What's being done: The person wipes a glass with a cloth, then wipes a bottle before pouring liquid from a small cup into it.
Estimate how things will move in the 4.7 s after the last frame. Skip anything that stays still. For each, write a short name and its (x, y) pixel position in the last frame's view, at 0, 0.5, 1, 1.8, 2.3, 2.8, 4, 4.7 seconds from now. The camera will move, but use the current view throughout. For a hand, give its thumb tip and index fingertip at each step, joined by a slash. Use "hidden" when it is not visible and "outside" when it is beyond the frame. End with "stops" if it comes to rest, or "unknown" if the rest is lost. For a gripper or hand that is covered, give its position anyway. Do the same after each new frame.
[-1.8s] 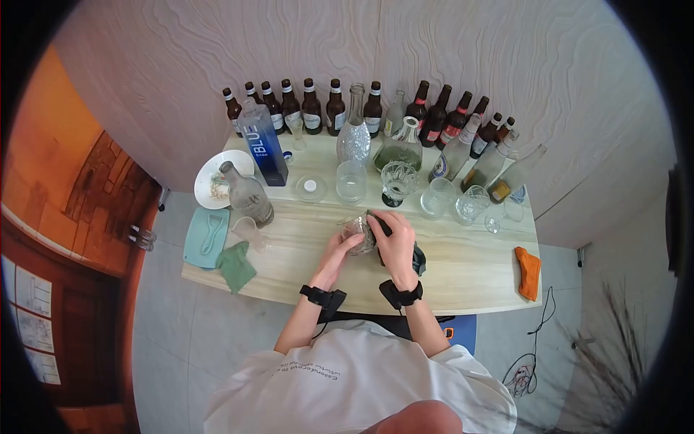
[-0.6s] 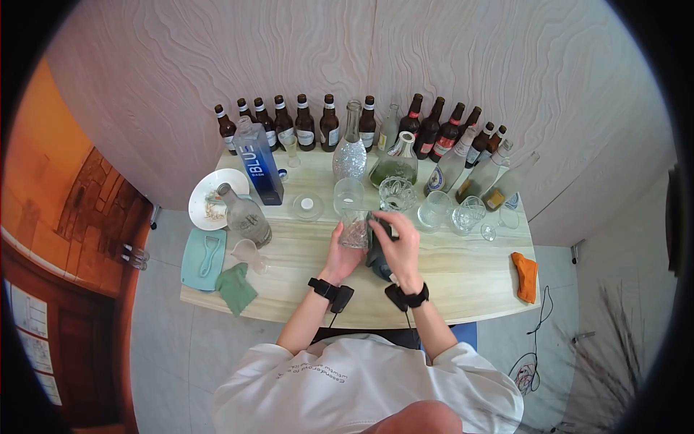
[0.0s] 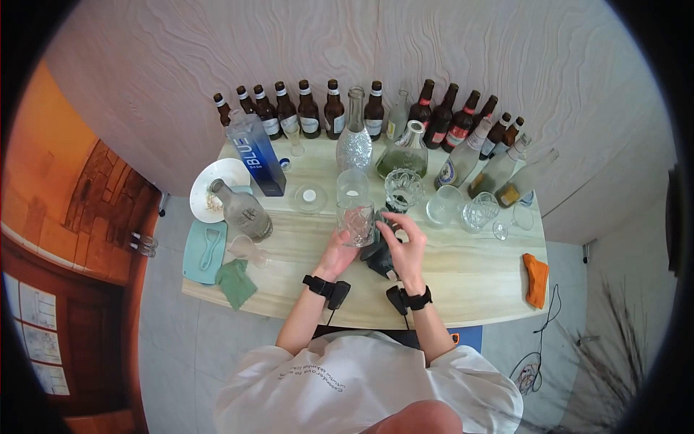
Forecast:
clear cut-glass tumbler: (357, 225) (359, 226) (357, 222) (328, 213) (337, 215) (372, 226) (367, 233) (366, 239)
dark grey-green cloth: (378, 250) (377, 252) (376, 251) (361, 251) (354, 251) (386, 249) (377, 257) (375, 262)
left hand: (342, 229)/(361, 208) (340, 222)/(361, 208) (340, 222)/(363, 208) (306, 212)/(332, 197) (313, 214)/(341, 194) (357, 218)/(378, 209) (370, 239)/(365, 220) (361, 241)/(365, 229)
right hand: (380, 225)/(385, 215) (379, 243)/(384, 232) (378, 235)/(383, 225) (350, 238)/(353, 225) (381, 241)/(384, 232) (406, 240)/(410, 229) (389, 237)/(392, 227) (386, 237)/(388, 225)

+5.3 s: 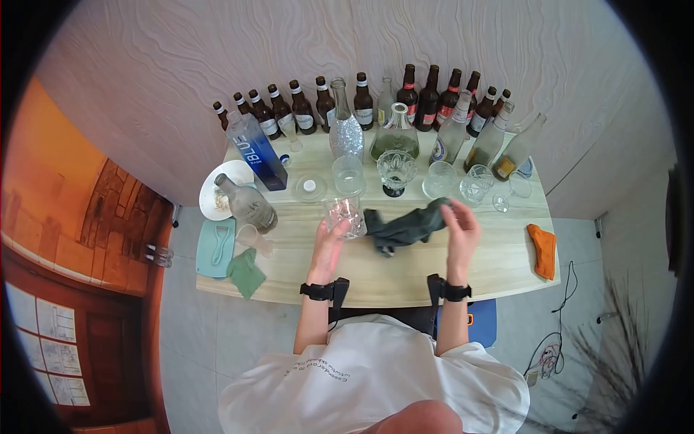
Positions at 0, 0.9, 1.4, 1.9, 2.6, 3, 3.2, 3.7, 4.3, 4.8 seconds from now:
clear cut-glass tumbler: (345, 217) (354, 221) (351, 221) (346, 219) (360, 204) (359, 207) (363, 208) (359, 208) (357, 205) (361, 209)
dark grey-green cloth: (406, 227) (393, 221) (390, 223) (388, 224) (383, 218) (386, 222) stops
left hand: (345, 221)/(346, 204) (352, 222)/(358, 213) (341, 223)/(354, 209) (337, 224)/(352, 205) (343, 206)/(365, 192) (343, 209)/(361, 192) (343, 210)/(364, 194) (344, 212)/(362, 192) (332, 201)/(360, 189) (346, 211)/(366, 192)
right hand: (444, 209)/(449, 199) (371, 214)/(373, 204) (369, 218)/(372, 208) (363, 221)/(367, 210) (379, 194)/(378, 181) (377, 209)/(377, 196) (382, 197)/(382, 185) (376, 203)/(376, 191) (376, 208)/(378, 196) (378, 206)/(381, 196)

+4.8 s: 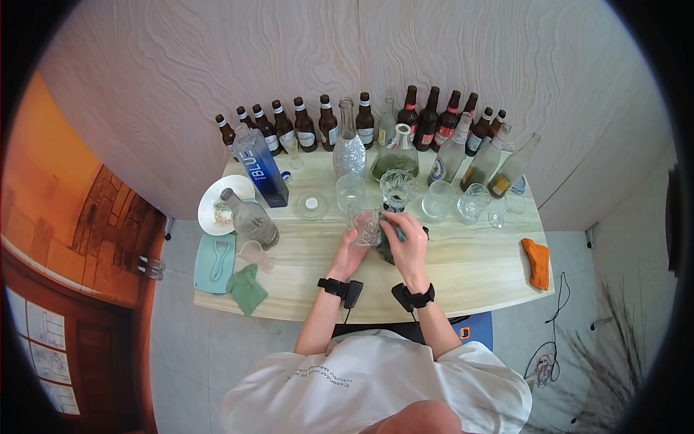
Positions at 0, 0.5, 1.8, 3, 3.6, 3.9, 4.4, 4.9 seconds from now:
left hand: (351, 229)/(369, 210) (354, 229)/(366, 207) (354, 225)/(371, 211) (359, 235)/(376, 215) (365, 238)/(378, 216) (355, 228)/(373, 211) (358, 233)/(374, 212) (359, 233)/(367, 211)
right hand: (384, 224)/(387, 215) (376, 239)/(378, 228) (378, 241)/(381, 233) (393, 219)/(397, 212) (391, 221)/(394, 213) (385, 236)/(387, 226) (388, 220)/(391, 213) (379, 231)/(382, 223)

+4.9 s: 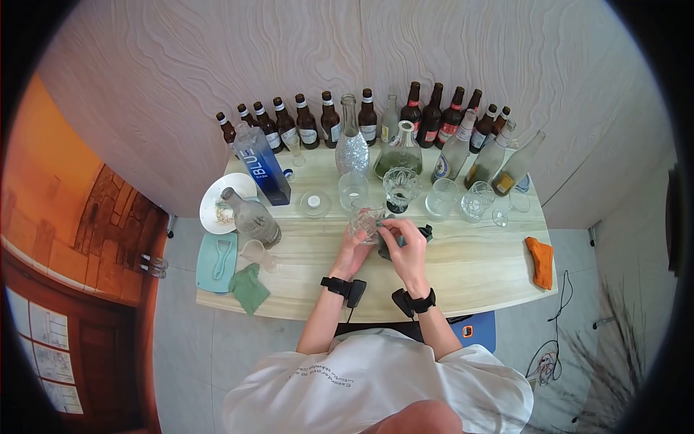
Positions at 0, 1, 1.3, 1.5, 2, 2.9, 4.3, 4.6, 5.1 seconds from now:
right hand: (382, 230)/(386, 222) (388, 229)/(391, 221) (377, 241)/(380, 234) (387, 228)/(391, 222) (386, 227)/(390, 220) (381, 239)/(386, 233) (383, 235)/(388, 229) (395, 222)/(400, 216) (387, 229)/(392, 225)

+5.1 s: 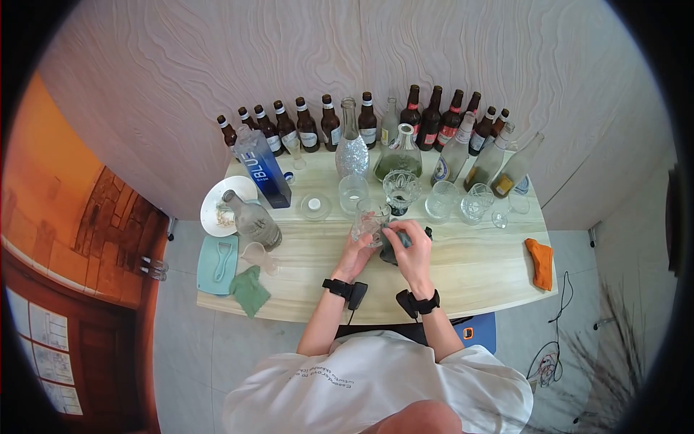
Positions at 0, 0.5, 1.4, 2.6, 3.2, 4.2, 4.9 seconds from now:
left hand: (368, 235)/(372, 213) (355, 221)/(373, 210) (356, 225)/(375, 213) (365, 232)/(375, 213) stops

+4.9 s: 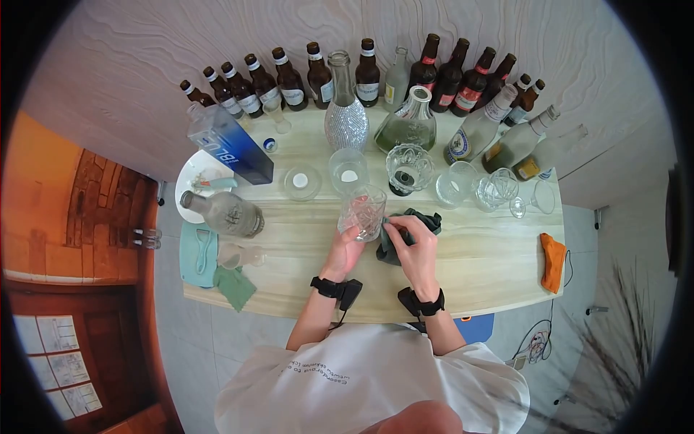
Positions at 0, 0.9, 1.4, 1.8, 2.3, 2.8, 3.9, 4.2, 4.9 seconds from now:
clear cut-glass tumbler: (362, 214) (365, 214) (358, 250) (381, 268) (360, 253) (275, 188) (296, 170) (294, 169) (295, 177)
dark grey-green cloth: (403, 234) (398, 235) (406, 255) (418, 262) (411, 258) (406, 248) stops
left hand: (356, 228)/(363, 198) (358, 230)/(364, 197) (378, 269)/(359, 220) (374, 275)/(374, 237) (365, 262)/(344, 225) (307, 197)/(266, 174) (318, 182)/(284, 161) (318, 182)/(285, 158) (305, 213)/(288, 192)
right hand: (390, 227)/(394, 220) (389, 225)/(394, 219) (400, 244)/(406, 237) (403, 251)/(409, 246) (393, 264)/(399, 259) (397, 253)/(401, 248) stops

